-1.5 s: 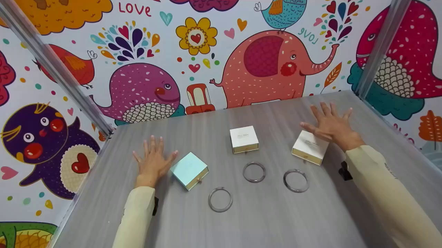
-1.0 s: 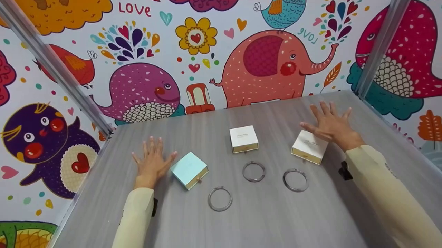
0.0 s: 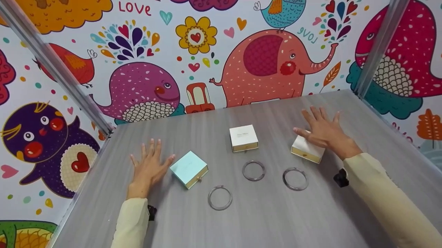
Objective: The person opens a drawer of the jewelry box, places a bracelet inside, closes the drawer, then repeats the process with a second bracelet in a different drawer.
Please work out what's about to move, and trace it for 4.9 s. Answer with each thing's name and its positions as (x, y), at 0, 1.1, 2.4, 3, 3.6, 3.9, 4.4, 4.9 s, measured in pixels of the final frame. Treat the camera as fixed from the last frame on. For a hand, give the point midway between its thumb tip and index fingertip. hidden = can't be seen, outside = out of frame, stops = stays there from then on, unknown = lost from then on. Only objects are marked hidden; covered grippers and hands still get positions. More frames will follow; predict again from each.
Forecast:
left hand: (166, 151) (176, 158) (180, 163) (180, 163) stops
right hand: (297, 124) (274, 140) (238, 160) (221, 168) (210, 176) (206, 178) stops

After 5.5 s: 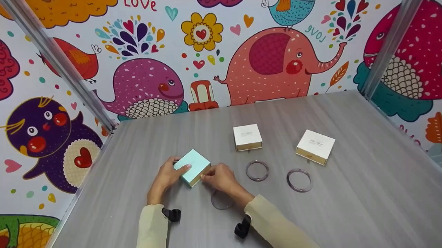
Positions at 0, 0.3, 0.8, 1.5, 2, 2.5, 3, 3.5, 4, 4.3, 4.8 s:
right hand: (202, 181) (202, 181) (202, 180) (203, 180) (205, 182) (207, 183) (207, 184) (210, 186) stops

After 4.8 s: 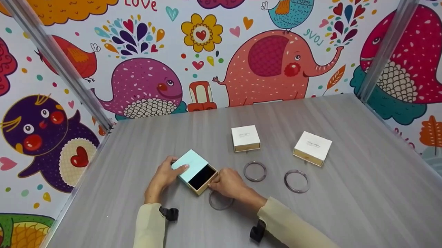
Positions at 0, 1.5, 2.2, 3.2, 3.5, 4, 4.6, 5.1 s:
right hand: (210, 189) (215, 193) (219, 196) (220, 194) (222, 195) (224, 196) (225, 194) (226, 193)

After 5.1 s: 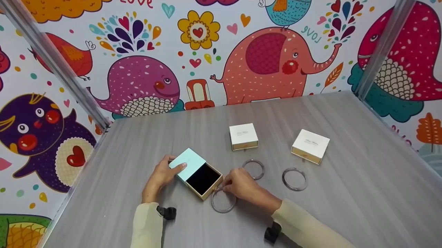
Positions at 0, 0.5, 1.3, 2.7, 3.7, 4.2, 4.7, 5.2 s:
translucent gray-purple bangle bracelet: (224, 200) (223, 197) (218, 190) (203, 180) stops
right hand: (224, 191) (223, 188) (221, 182) (209, 174) (210, 175) (206, 172) (208, 173) (211, 171)

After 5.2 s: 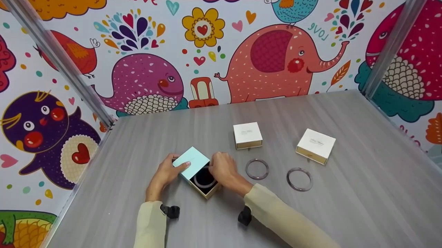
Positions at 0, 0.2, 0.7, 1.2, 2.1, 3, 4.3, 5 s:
right hand: (215, 170) (214, 171) (211, 173) (218, 178) (217, 192) (218, 196) (216, 195) (214, 193)

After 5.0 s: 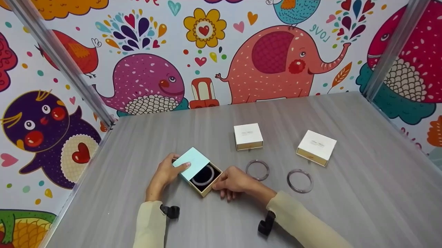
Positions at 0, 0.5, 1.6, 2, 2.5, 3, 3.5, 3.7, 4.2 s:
right hand: (214, 194) (213, 192) (210, 190) (208, 189) (207, 188) stops

